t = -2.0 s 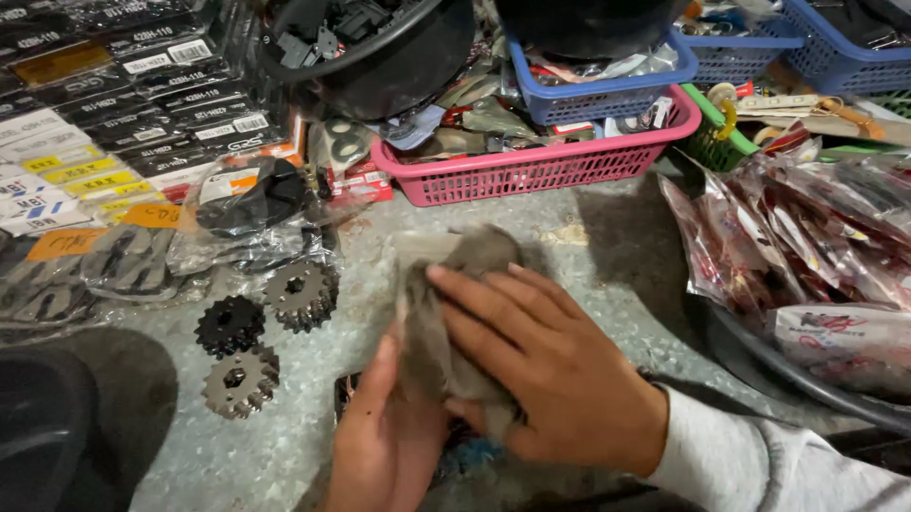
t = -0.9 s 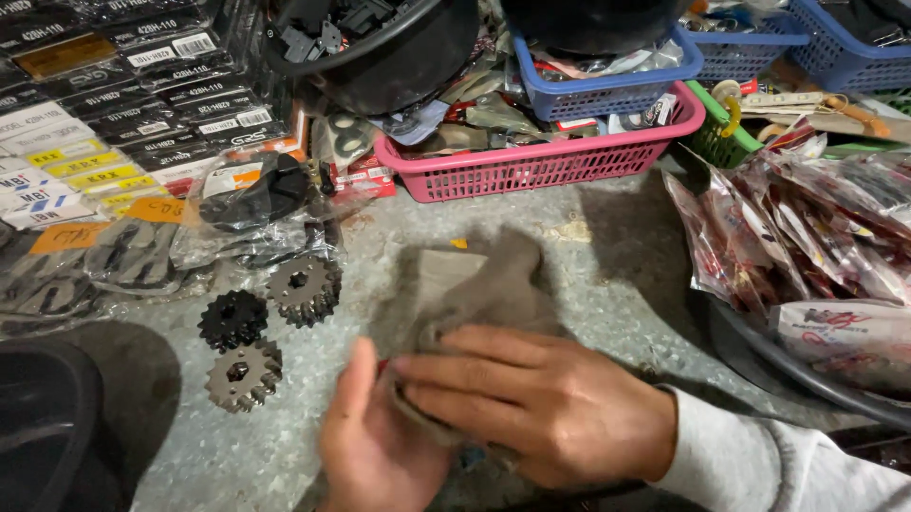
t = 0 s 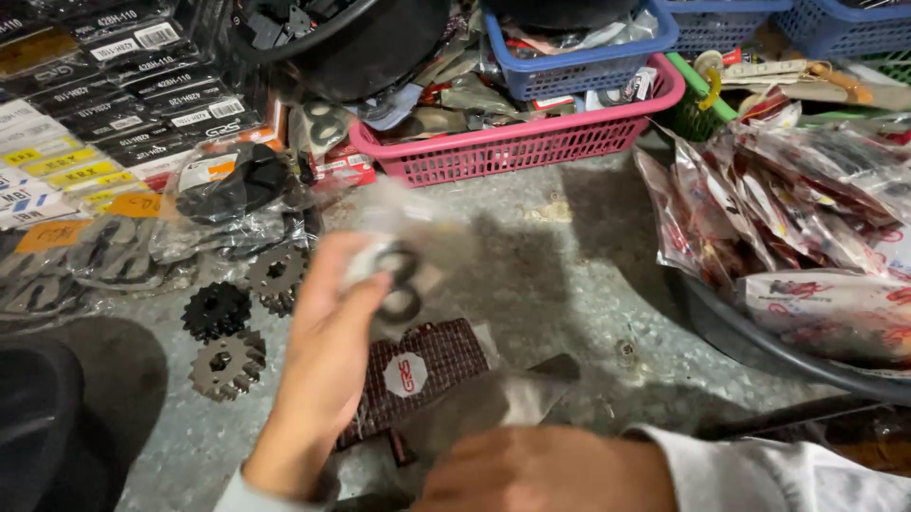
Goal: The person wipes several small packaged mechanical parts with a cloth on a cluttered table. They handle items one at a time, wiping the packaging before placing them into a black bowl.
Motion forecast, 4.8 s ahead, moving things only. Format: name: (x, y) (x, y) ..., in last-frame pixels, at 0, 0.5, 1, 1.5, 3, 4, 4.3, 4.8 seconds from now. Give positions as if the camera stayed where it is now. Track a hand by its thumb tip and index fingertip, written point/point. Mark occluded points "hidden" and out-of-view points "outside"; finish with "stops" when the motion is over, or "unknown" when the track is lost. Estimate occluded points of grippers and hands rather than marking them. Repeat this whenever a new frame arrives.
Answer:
gray-brown cloth: (477, 408) (504, 419) (514, 407) (567, 343) (441, 329) (483, 345) (442, 322) (495, 334)
clear ring-seal packet with red label: (399, 270) (531, 223) stops
maroon and lavender ring-seal packet: (413, 373) (413, 373) (434, 352) (393, 270) (437, 371) (460, 373) (425, 268) (464, 368)
left hand: (383, 290)/(381, 243) (490, 257)/(492, 213) (430, 399)/(458, 317) (350, 254)/(397, 231) (359, 324)/(447, 283) (390, 321)/(477, 275) (334, 321)/(413, 324) (462, 368)/(471, 282)
right hand: outside outside outside (621, 310)/(574, 266) (431, 369)/(420, 270) (459, 325)/(449, 262) (446, 455)/(387, 367) (463, 317)/(463, 226)

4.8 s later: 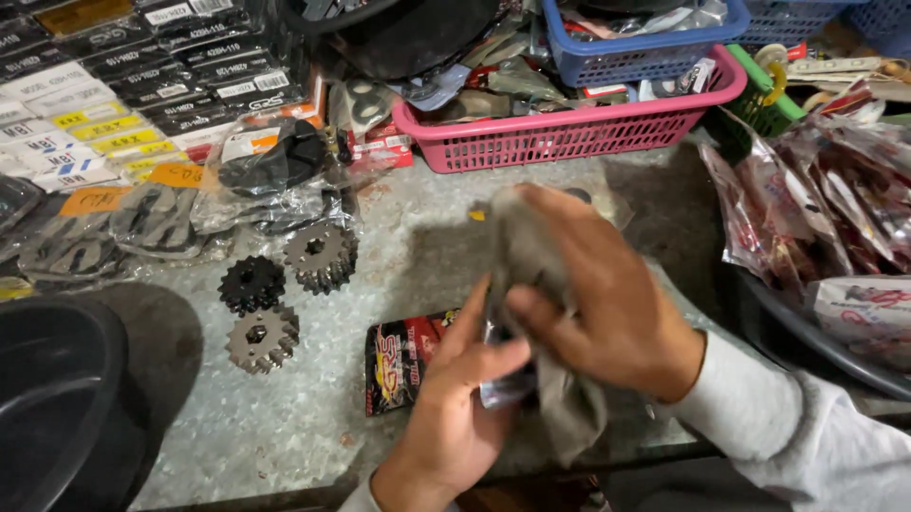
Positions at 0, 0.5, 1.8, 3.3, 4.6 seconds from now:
gray-brown cloth: (548, 320) (591, 279) (471, 325) (530, 350) (507, 415)
maroon and lavender ring-seal packet: (504, 356) (495, 264) (475, 228) (484, 331) (600, 197)
left hand: (511, 354)/(517, 266) (452, 318)/(430, 260) (419, 308)/(468, 280) (443, 303)/(516, 255) (520, 280)/(544, 227)
right hand: (515, 301)/(518, 205) (600, 245)/(605, 209) (452, 400)/(443, 258) (497, 308)/(504, 208) (501, 462)/(486, 349)

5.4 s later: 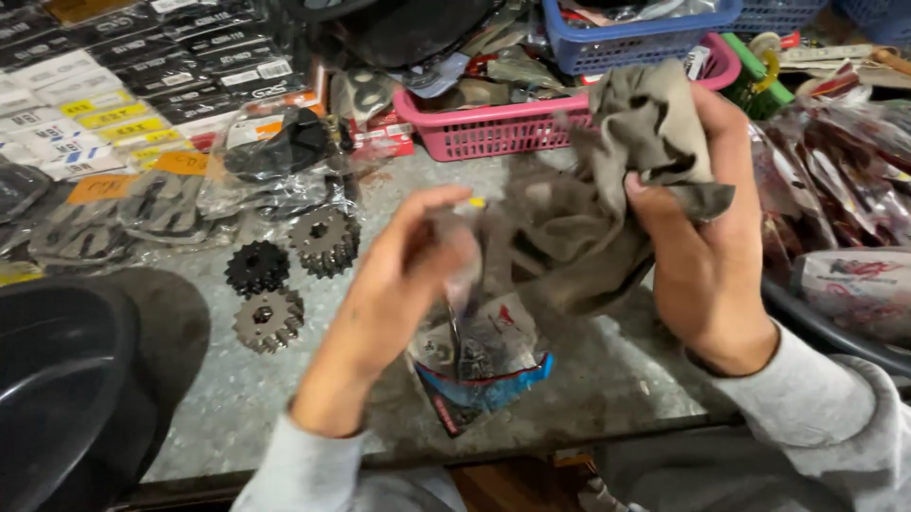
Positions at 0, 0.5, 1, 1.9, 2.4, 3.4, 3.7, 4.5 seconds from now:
gray-brown cloth: (619, 185) (470, 246) (510, 202) (466, 269) (507, 227) (526, 206) (488, 254) (577, 256)
black and red parts packet: (460, 277) (485, 325) (506, 293) (438, 265) (486, 287) (500, 292) (440, 274) (517, 286)
left hand: (468, 257)/(470, 193) (434, 235)/(483, 222) (483, 243)/(505, 199) (406, 233)/(470, 226) (434, 235)/(512, 219) (446, 238)/(530, 214) (406, 234)/(476, 232) (500, 287)/(524, 268)
right hand: (644, 190)/(671, 95) (499, 297)/(465, 202) (523, 248)/(506, 163) (465, 325)/(459, 214) (510, 278)/(502, 190) (514, 248)/(521, 144) (474, 358)/(460, 259) (550, 231)/(532, 165)

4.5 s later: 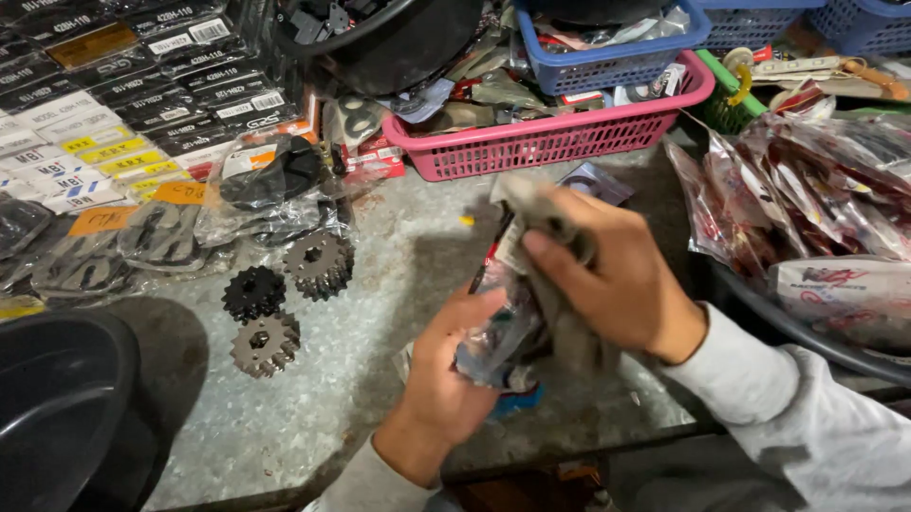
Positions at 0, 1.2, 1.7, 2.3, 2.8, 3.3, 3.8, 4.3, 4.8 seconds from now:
gray-brown cloth: (558, 270) (448, 269) (523, 241) (470, 257) (468, 338) (485, 328) (504, 314) (528, 310) (481, 330)
maroon and lavender ring-seal packet: (595, 185) (595, 185) (595, 185) (595, 185) (595, 185) (595, 185) (595, 185) (587, 181) (528, 96)
black and red parts packet: (501, 302) (432, 198) (492, 306) (434, 200) (500, 67) (484, 101) (462, 106) (462, 106) hidden
left hand: (487, 303)/(510, 283) (369, 253)/(433, 237) (432, 259)/(520, 228) (401, 250)/(447, 233) (470, 85)/(503, 55) (465, 80)/(451, 85) (531, 136)/(540, 103) (562, 222)/(561, 187) (490, 101)/(482, 80)
right hand: (531, 247)/(511, 184) (447, 370)/(420, 289) (500, 249)/(507, 154) (482, 363)/(432, 295) (499, 404)/(451, 371) (496, 410)/(453, 376) (493, 414)/(456, 385) (493, 413)/(459, 385) (491, 415)/(451, 386)

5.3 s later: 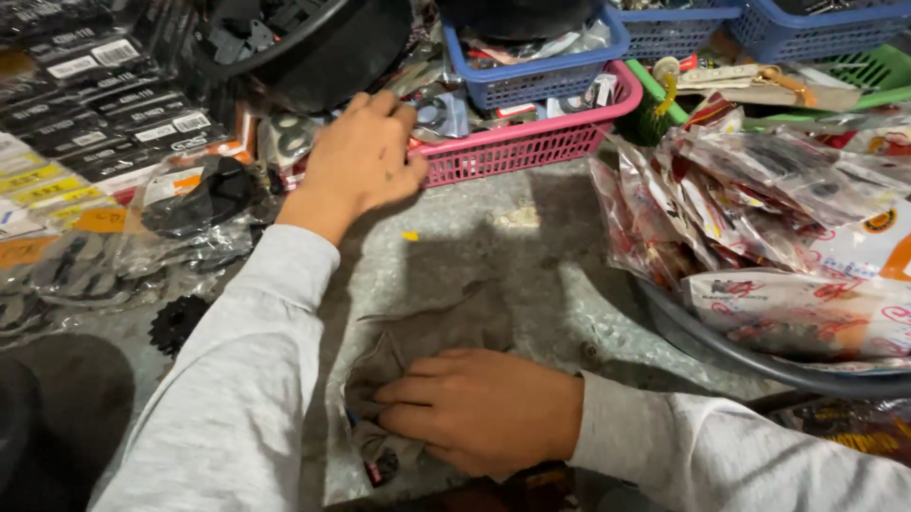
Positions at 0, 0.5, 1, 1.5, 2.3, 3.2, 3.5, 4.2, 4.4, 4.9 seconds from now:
gray-brown cloth: (420, 348) (422, 349) (419, 348) (439, 340) (502, 249) (432, 252) (393, 265) (484, 292) (488, 306) (508, 339)
clear ring-seal packet with red label: (420, 131) (411, 122) (426, 122) (432, 116) (381, 149) stops
clear parts packet with blue strip: hidden hidden hidden hidden (436, 399) (429, 334) (371, 326) (412, 338) (403, 345) (400, 342)
left hand: (411, 156)/(402, 127) (372, 137)/(381, 113) (399, 128)/(404, 126) (404, 114)/(403, 115) (443, 431)/(451, 357) (406, 300)/(426, 261) (381, 291)/(377, 240) (378, 292)/(429, 265) (421, 316)/(436, 284) (422, 328)/(421, 301)
right hand: (428, 440)/(391, 418) (430, 444)/(387, 418) (425, 443)/(379, 417) (417, 444)/(383, 417) (523, 232)/(498, 164) (446, 297)/(422, 209) (412, 335)/(386, 237) (476, 274)/(443, 211) (467, 284)/(446, 230) (472, 324)/(448, 305)

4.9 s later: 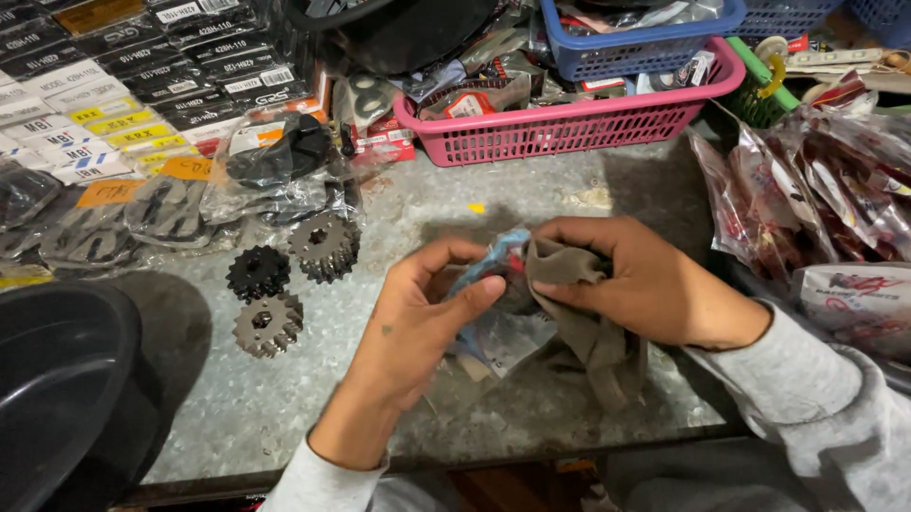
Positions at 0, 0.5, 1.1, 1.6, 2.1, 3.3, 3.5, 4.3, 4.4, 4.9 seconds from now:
gray-brown cloth: (587, 313) (583, 325) (565, 312) (589, 317) (587, 307) (607, 351) (608, 355) (602, 351) stops
clear parts packet with blue strip: (501, 299) (495, 303) (497, 306) (499, 315) (520, 318) (523, 295) (519, 295) (527, 288) stops
left hand: (499, 292)/(498, 265) (508, 311)/(509, 274) (505, 306)/(513, 300) (499, 280)/(512, 306) (505, 293)/(529, 280) (509, 271)/(508, 270) (478, 255)/(497, 260) (514, 285)/(513, 278) (510, 286)/(510, 269) (516, 286)/(510, 264)
right hand: (549, 294)/(525, 273) (543, 317)/(525, 283) (545, 330)/(510, 273) (567, 317)/(534, 261) (565, 290)/(534, 244) (534, 313)/(523, 281) (541, 321)/(523, 284) (537, 297)/(531, 290) (537, 301)/(522, 288) (537, 293)/(560, 288)

